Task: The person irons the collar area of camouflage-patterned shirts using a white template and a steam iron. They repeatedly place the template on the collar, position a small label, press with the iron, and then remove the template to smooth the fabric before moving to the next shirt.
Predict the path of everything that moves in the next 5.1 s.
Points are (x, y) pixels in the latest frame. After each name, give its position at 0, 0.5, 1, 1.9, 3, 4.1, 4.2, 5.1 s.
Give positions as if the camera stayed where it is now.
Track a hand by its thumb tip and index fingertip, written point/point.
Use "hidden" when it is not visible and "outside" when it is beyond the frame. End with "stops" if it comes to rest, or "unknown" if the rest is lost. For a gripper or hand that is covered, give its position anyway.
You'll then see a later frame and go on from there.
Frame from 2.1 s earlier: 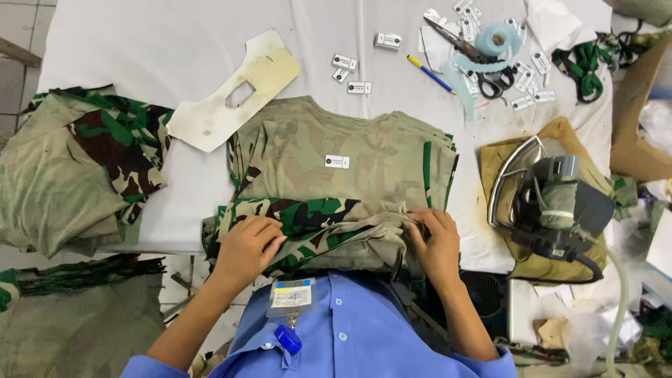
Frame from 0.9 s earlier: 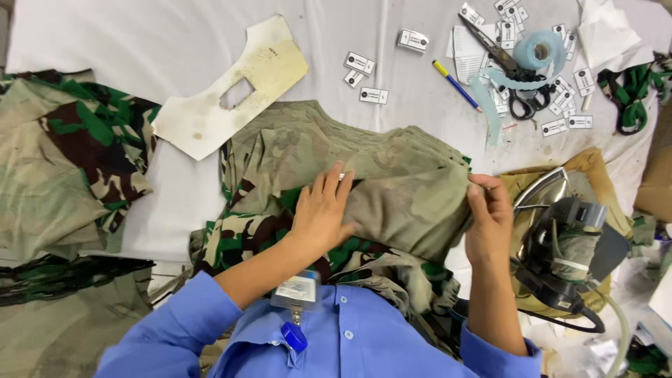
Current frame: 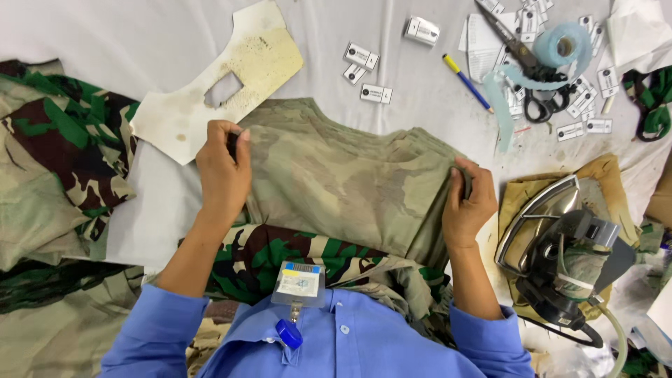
white collar template: (223, 89) (223, 89) (223, 89) (223, 89) (356, 191) (353, 184) stops
camouflage shirt panel: (344, 191) (344, 197) (350, 192) (340, 194) (347, 227) stops
small white size label: (376, 93) (376, 93) (376, 93) (376, 93) (376, 93) (376, 93) (374, 96) (406, 178)
left hand: (243, 133)/(238, 136) (265, 147)/(255, 124) (337, 204)/(331, 147) (164, 127)/(113, 124) (287, 158)/(288, 150) (347, 200)/(340, 164) stops
right hand: (457, 168)/(457, 162) (440, 164)/(454, 146) (398, 194)/(423, 158) (299, 170)/(298, 156) (432, 189)/(437, 201) (413, 120)/(413, 115) (387, 92)/(398, 83) (412, 184)/(418, 190)

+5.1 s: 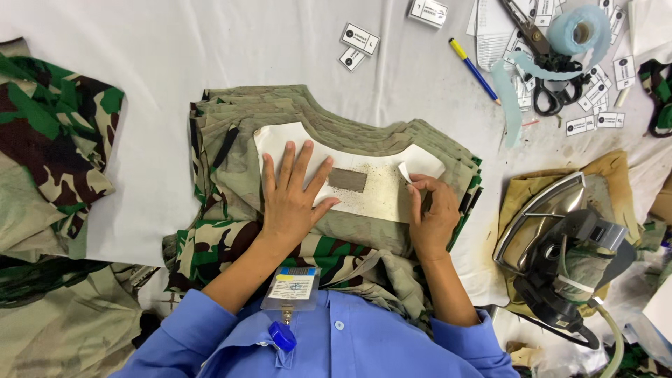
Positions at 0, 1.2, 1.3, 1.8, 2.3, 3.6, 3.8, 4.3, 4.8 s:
white collar template: (348, 180) (349, 178) (349, 178) (349, 178) (349, 178) (349, 178) (347, 180) (330, 94) (273, 42)
steam iron: (560, 250) (560, 250) (560, 250) (560, 250) (555, 245) (549, 239) (542, 231) (559, 246) (559, 246)
camouflage shirt panel: hidden hidden hidden hidden hidden hidden hidden (302, 244) (337, 245)
small white size label: (405, 173) (350, 180) stops
left hand: (341, 197)/(331, 160) (328, 200)/(330, 167) (328, 202)/(337, 170) (326, 205)/(336, 174) (326, 203)/(336, 172) (272, 153)/(257, 139) (268, 146)/(259, 138) (207, 113)/(180, 103) (238, 227)/(233, 223)
right hand: (411, 182)/(417, 189) (365, 193)/(365, 177) (364, 202)/(358, 187) (389, 201)/(380, 184) (586, 238)/(593, 244) (577, 219)/(591, 233) (537, 208)/(621, 175) (384, 269)/(388, 251) (455, 223)/(456, 215)

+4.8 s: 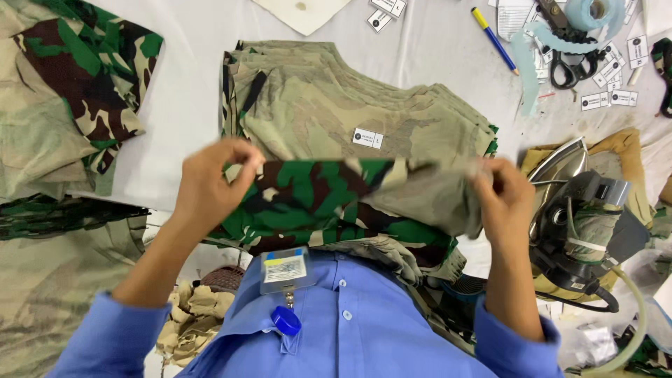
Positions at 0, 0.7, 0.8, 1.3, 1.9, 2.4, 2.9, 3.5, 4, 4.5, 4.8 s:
white collar template: (302, 11) (302, 11) (302, 11) (302, 11) (302, 11) (302, 11) (302, 11) (302, 11) (355, 139) (353, 129) (355, 124)
camouflage shirt panel: (357, 191) (348, 188) (349, 195) (347, 182) (349, 152) (351, 157) (352, 146) (346, 183) stops
left hand: (265, 161)/(261, 156) (268, 219)/(265, 214) (250, 218)/(255, 220) (228, 137)/(240, 129) (373, 169)/(367, 168) (361, 248)/(360, 248) (320, 148)/(300, 75) outside (283, 117)/(280, 99) (300, 104)/(308, 86) (339, 151)/(338, 114)
right hand: (473, 174)/(474, 165) (433, 199)/(431, 196) (464, 200)/(458, 197) (462, 207)/(459, 206) (457, 134)/(456, 140) (455, 131)/(455, 130) (451, 134)/(471, 104) (390, 145)/(408, 108) (508, 157)/(448, 126) (425, 143)/(429, 158) (433, 145)/(453, 131)

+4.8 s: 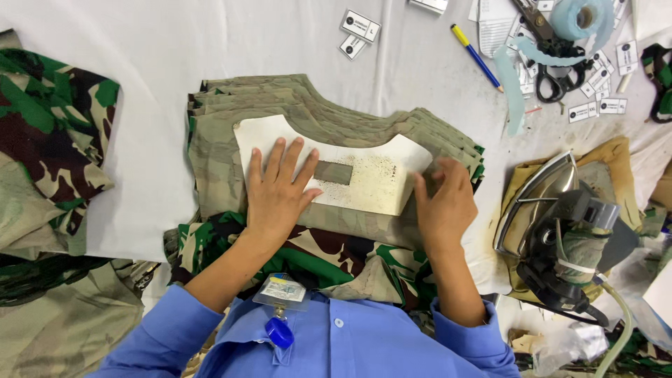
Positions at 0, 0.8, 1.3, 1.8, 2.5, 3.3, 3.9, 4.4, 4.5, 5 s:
white collar template: (333, 172) (324, 171) (324, 171) (324, 171) (324, 171) (324, 171) (324, 171) (324, 171) (329, 179) (314, 73)
steam iron: (559, 229) (559, 229) (559, 229) (559, 229) (559, 229) (506, 229) (388, 200) (529, 236) (546, 227) (558, 228)
small white size label: hidden (363, 19) (394, 59) (404, 116) (335, 176) stops
left hand: (321, 189)/(316, 154) (319, 190)/(314, 145) (319, 186)/(314, 150) (320, 186)/(315, 149) (310, 196)/(317, 169) (292, 195)/(317, 164) (299, 187)/(294, 155) (237, 135)/(239, 137) (251, 142)/(234, 122) (178, 118)/(110, 89)
right hand: (418, 175)/(438, 162) (369, 30)/(380, 28) (385, 65)/(393, 55) (415, 112)/(414, 113) (341, 181)/(352, 165) (529, 207)/(539, 189) (360, 219)/(366, 190) (578, 206)/(579, 209) (583, 203)/(593, 213) (401, 220)/(399, 205)

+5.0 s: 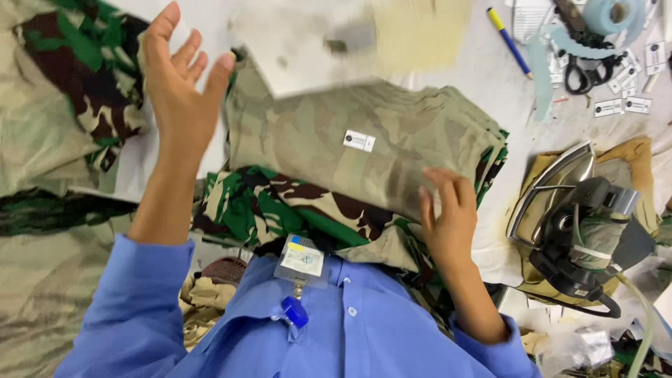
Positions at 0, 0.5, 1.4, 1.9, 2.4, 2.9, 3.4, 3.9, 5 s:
white collar template: (352, 40) (329, 6) (329, 6) (329, 6) (329, 6) (329, 6) (329, 6) (329, 6) outside
camouflage shirt panel: (315, 208) (359, 206) (351, 167) (359, 180) (362, 155) (355, 172) (367, 157) (363, 154) (363, 185)
left hand: (228, 54)/(174, 12) (290, 222)/(280, 202) (271, 90)/(268, 105) (296, 90)/(282, 91) (382, 174)/(385, 150) (363, 225)/(364, 231) (347, 148)/(324, 83) (348, 147)/(345, 88) outside
right hand: (424, 186)/(424, 170) (478, 194)/(480, 191) (432, 223)/(430, 221) (440, 195)/(444, 190) (466, 131)/(459, 142) (431, 187)/(460, 159) (478, 130)/(479, 115) (449, 143)/(476, 119) (338, 77)/(327, 74)

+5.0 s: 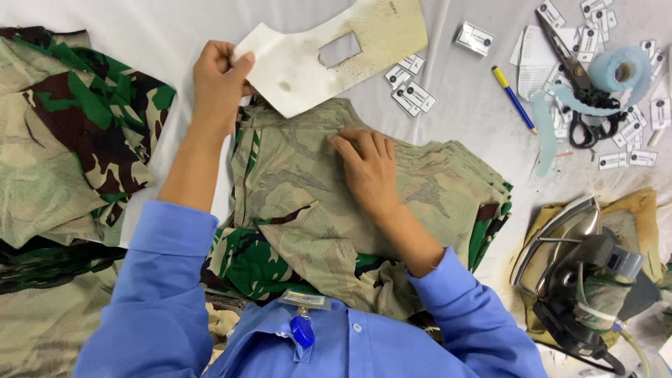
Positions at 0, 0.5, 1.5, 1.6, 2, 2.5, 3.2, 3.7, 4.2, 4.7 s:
white collar template: (339, 50) (383, 225) (381, 198) stops
small white size label: (420, 97) (420, 97) (420, 97) (420, 97) (420, 97) (420, 97) (449, 153) (441, 202) (381, 200) (381, 201)
left hand: (249, 57)/(236, 59) (316, 189)/(317, 177) (371, 213)/(371, 179) (372, 214)/(370, 180) (370, 215)/(372, 179) (367, 214)/(372, 179) (367, 213)/(367, 180) (368, 215)/(369, 181) (364, 217)/(372, 187) (355, 220)/(372, 190)
right hand: (346, 142)/(335, 140) (454, 237)/(481, 225) (378, 244)/(383, 232) (368, 248)/(367, 234) (367, 247)/(367, 239) (454, 215)/(450, 203) (463, 159)/(469, 164) (450, 208)/(453, 209) (399, 219)/(395, 206) (617, 259)/(667, 264)

